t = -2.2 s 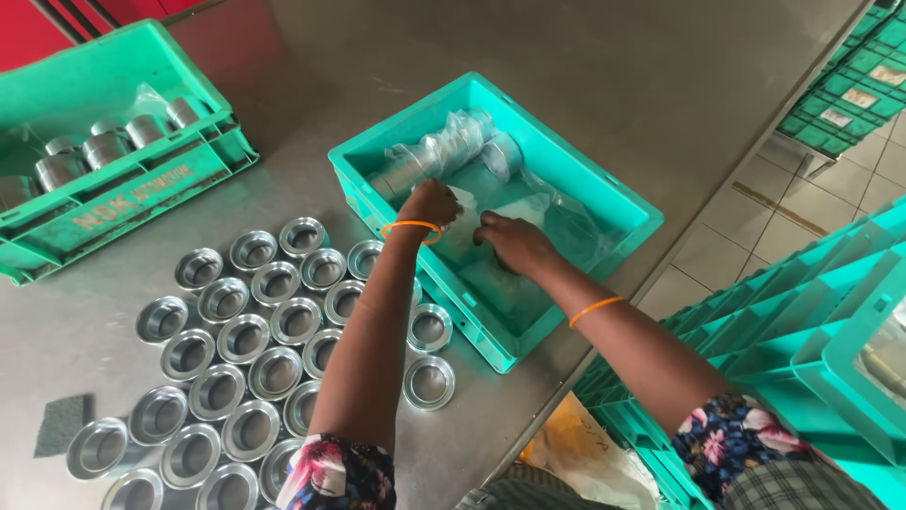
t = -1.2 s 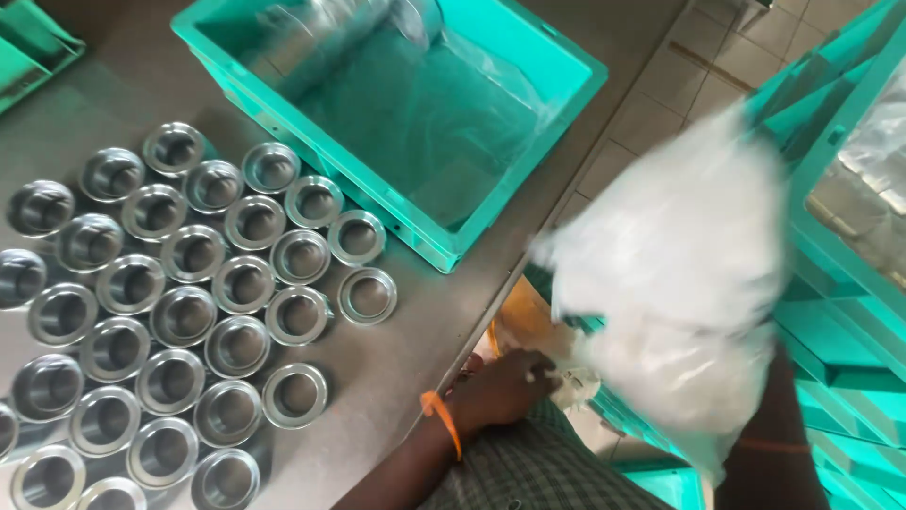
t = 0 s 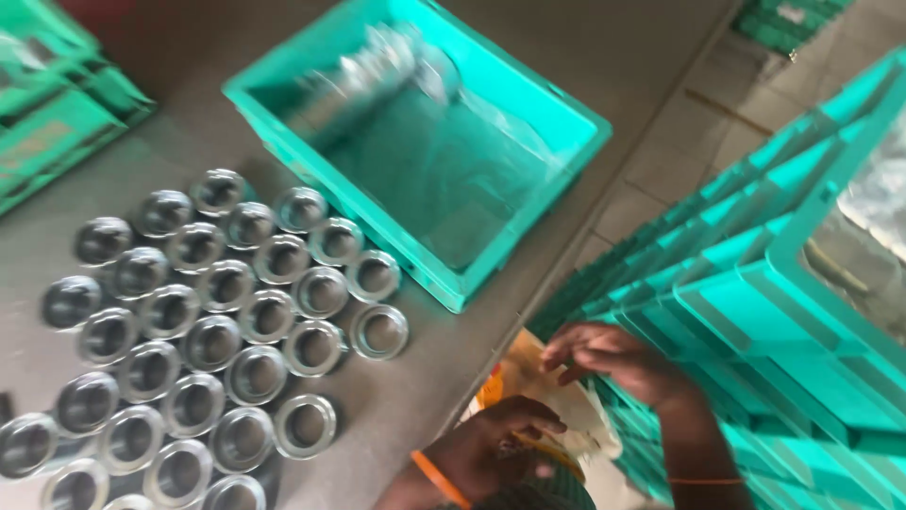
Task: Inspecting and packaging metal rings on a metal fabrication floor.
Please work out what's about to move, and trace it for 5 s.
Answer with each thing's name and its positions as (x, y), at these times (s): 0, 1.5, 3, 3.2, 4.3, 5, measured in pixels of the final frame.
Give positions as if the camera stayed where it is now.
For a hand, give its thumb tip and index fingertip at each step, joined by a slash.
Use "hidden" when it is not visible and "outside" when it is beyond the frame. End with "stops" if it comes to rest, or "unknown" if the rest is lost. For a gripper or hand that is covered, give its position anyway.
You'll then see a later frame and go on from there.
crumpled wad of clear plastic wrappers: hidden (437, 99) (327, 438) (309, 428) (328, 131) (330, 436)
shiny metal ring: (436, 74) (442, 98) (328, 441) (359, 421) (337, 374) (337, 375)
shiny metal ring: hidden hidden hidden hidden (305, 129) (257, 410)
left hand: (541, 479)/(553, 436) (458, 287)/(391, 213) (280, 423)/(340, 383) (307, 408)/(357, 388) (365, 382)/(348, 347) (213, 421)/(243, 359)
right hand: (579, 350)/(554, 352) (435, 102)/(451, 84) (335, 452)/(331, 434) (349, 395)/(304, 414) (345, 158)/(332, 135) (282, 408)/(266, 367)

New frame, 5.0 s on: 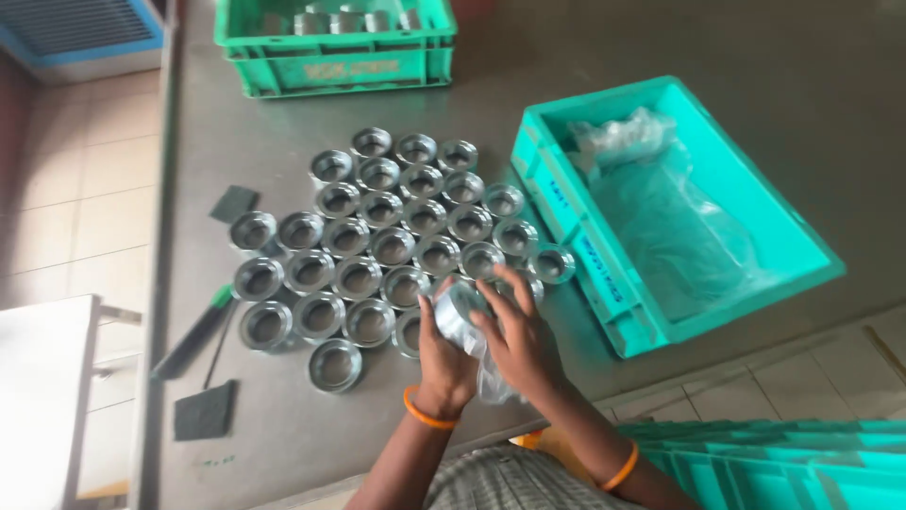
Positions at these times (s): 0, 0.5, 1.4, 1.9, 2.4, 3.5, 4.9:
crumpled wad of clear plastic wrappers: (488, 366) (478, 427) (597, 172) (630, 189) (481, 392) (633, 202) (456, 426)
shiny metal ring: (459, 312) (428, 379) (393, 379) (386, 340) (374, 333) stops
shiny metal ring: hidden hidden (607, 146) (615, 134) (436, 353) (353, 426) (314, 353)
shiny metal ring: hidden hidden hidden hidden hidden (610, 148) (422, 348)
left hand: (424, 298)/(461, 273) (379, 362)/(441, 344) (425, 392)/(395, 374) (434, 357)/(388, 335) (389, 345)/(427, 317) (383, 428)/(348, 375) (385, 347)/(410, 316)
right hand: (472, 323)/(477, 288) (445, 405)/(439, 371) (601, 167)/(603, 155) (617, 149)/(636, 134) (446, 373)/(456, 324) (611, 159)/(612, 134) (414, 401)/(428, 344)

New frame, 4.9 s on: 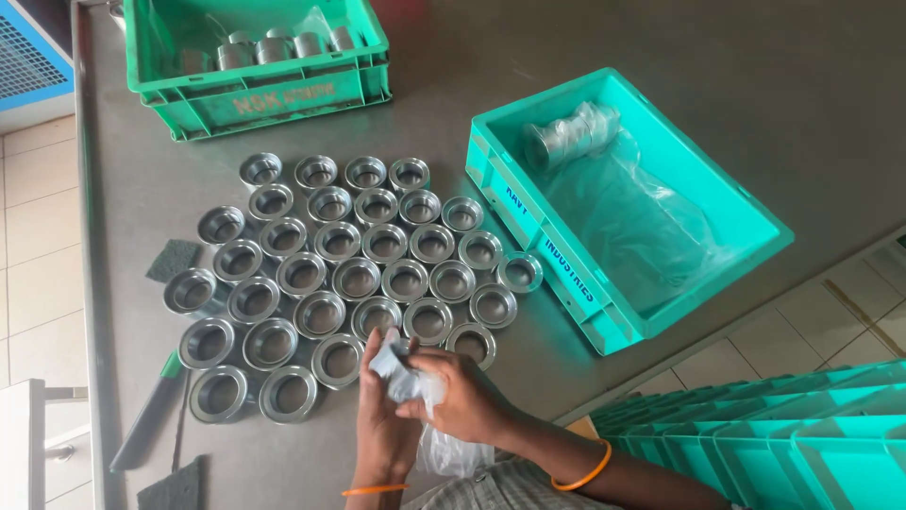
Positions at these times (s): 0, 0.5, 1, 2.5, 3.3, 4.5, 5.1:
crumpled wad of clear plastic wrappers: (446, 439) (429, 443) (575, 175) (462, 443) (585, 167) (482, 423) (471, 455)
shiny metal ring: (398, 366) (407, 402) (377, 428) (330, 374) stops
shiny metal ring: (539, 146) (539, 146) (537, 119) (401, 391) (414, 389) hidden (413, 339)
shiny metal ring: hidden hidden hidden hidden (551, 134) (435, 346) (409, 404)
left hand: (359, 372)/(381, 335) (341, 404)/(395, 371) (422, 422)/(391, 394) (345, 371)/(384, 328) (443, 405)/(422, 392) (389, 343)/(418, 312) (360, 387)/(419, 371)
right hand: (398, 422)/(403, 360) (414, 440)/(422, 422) (540, 133)/(552, 102) (427, 419)/(416, 376) (554, 134)/(566, 98) (432, 394)/(435, 333) (427, 433)/(442, 406)

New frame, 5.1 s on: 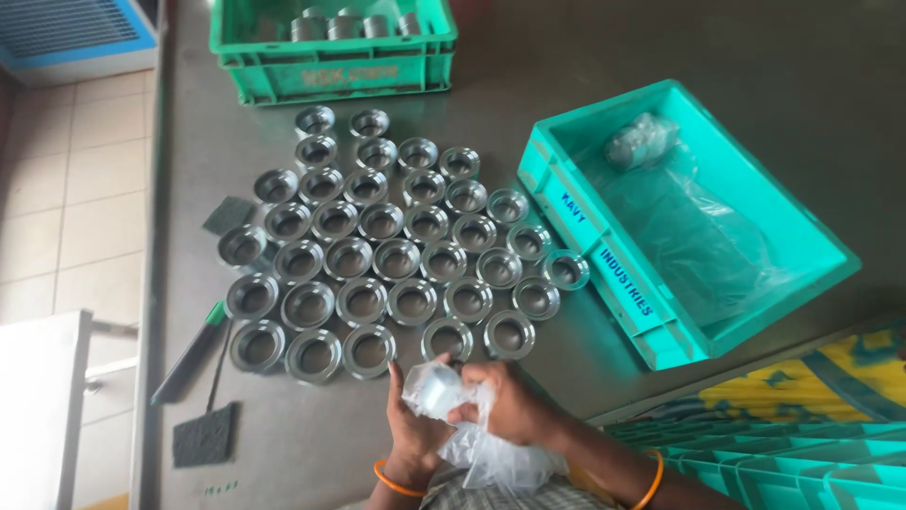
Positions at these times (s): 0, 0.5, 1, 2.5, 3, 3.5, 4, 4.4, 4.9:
crumpled wad of clear plastic wrappers: (493, 450) (504, 338) (636, 195) (515, 441) (642, 256) (643, 185) (659, 192) (529, 372) (500, 446)
shiny metal ring: (435, 390) (429, 398) hidden (394, 354) stops
shiny metal ring: hidden (630, 129) (626, 155) (475, 372) (464, 392) (477, 370) (489, 347) hidden hidden
shiny metal ring: hidden hidden hidden (644, 138) (644, 138) (634, 140) (656, 131) (489, 303) (467, 359)
left hand: (388, 366)/(447, 358) (402, 378)/(425, 362) unknown
right hand: (452, 422)/(469, 398) (518, 304)/(504, 272) (616, 168)/(615, 142) (477, 403)/(488, 370) (663, 231)/(693, 184) (631, 153)/(637, 130) (653, 143)/(677, 125) (514, 309)/(522, 271) (474, 402)/(481, 339)

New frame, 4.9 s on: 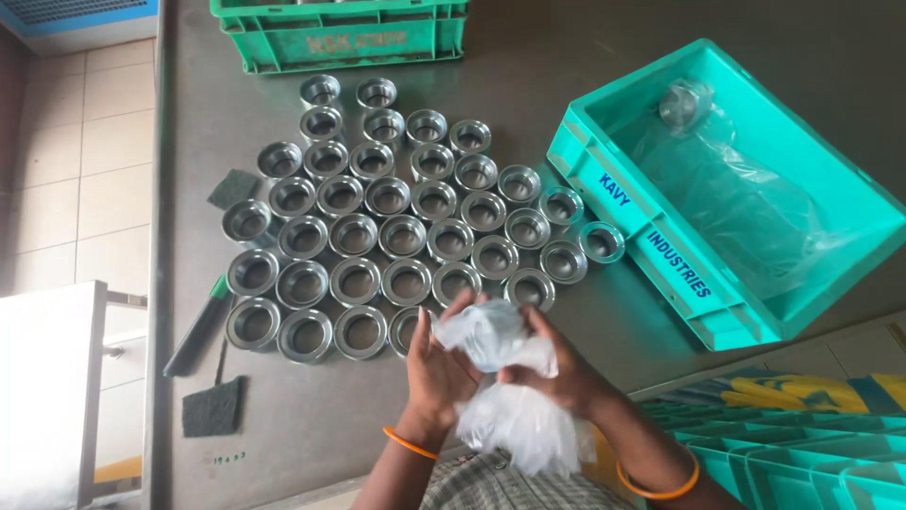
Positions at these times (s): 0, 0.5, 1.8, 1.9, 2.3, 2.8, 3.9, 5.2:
crumpled wad of clear plastic wrappers: (521, 418) (574, 302) (705, 131) (699, 147) (567, 351) (499, 413) (637, 358) (530, 457)
shiny metal ring: (488, 333) (487, 346) (463, 320) hidden hidden hidden (480, 330) (480, 330)
shiny metal ring: (684, 105) (684, 105) (705, 72) (707, 74) (517, 279) (477, 332) (379, 385) hidden
left hand: (413, 308)/(463, 287) (453, 327)/(477, 320) (512, 323)/(492, 280) (514, 313)/(495, 281) (474, 261)/(505, 242) (391, 300)/(459, 276) (409, 382)/(369, 369) (479, 269)/(488, 237)
right hand: (496, 374)/(502, 314) (591, 281)/(589, 258) (724, 77)/(737, 59) (727, 87)/(732, 77) (561, 292)/(569, 265) (485, 377)/(475, 341) (649, 330)/(667, 327) (591, 493)/(561, 432)

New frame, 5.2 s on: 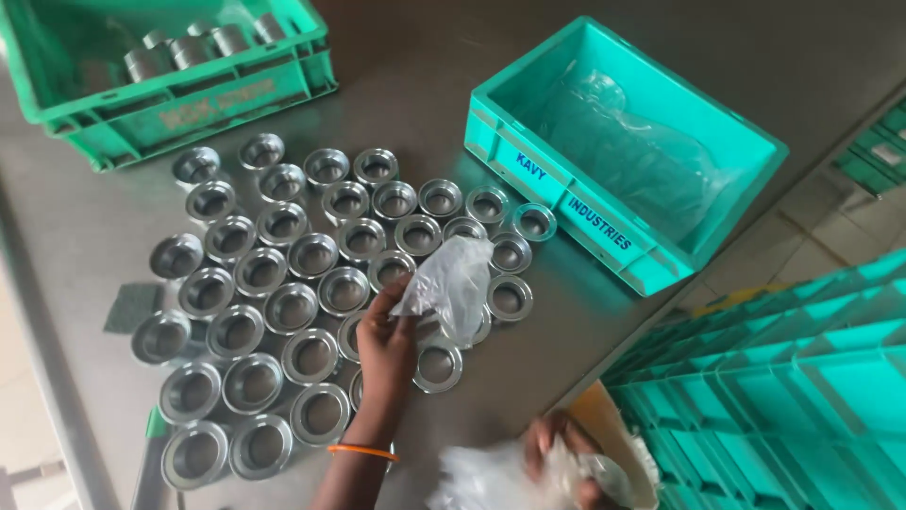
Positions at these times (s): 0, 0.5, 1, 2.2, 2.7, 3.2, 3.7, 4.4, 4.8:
crumpled wad of clear plastic wrappers: (517, 479) outside outside (663, 428) (659, 404) (641, 378) (669, 439) (653, 442) (624, 431)
small clear plastic bag: (453, 288) (527, 320) (593, 378) hidden hidden hidden hidden hidden hidden
left hand: (410, 314)/(410, 280) (490, 311)/(497, 285) (562, 355)/(568, 332) (645, 373)/(664, 371) (668, 377)/(674, 377) (674, 411)/(679, 389) (651, 394)/(660, 400) (634, 448)/(642, 403) (605, 422)/(614, 399)

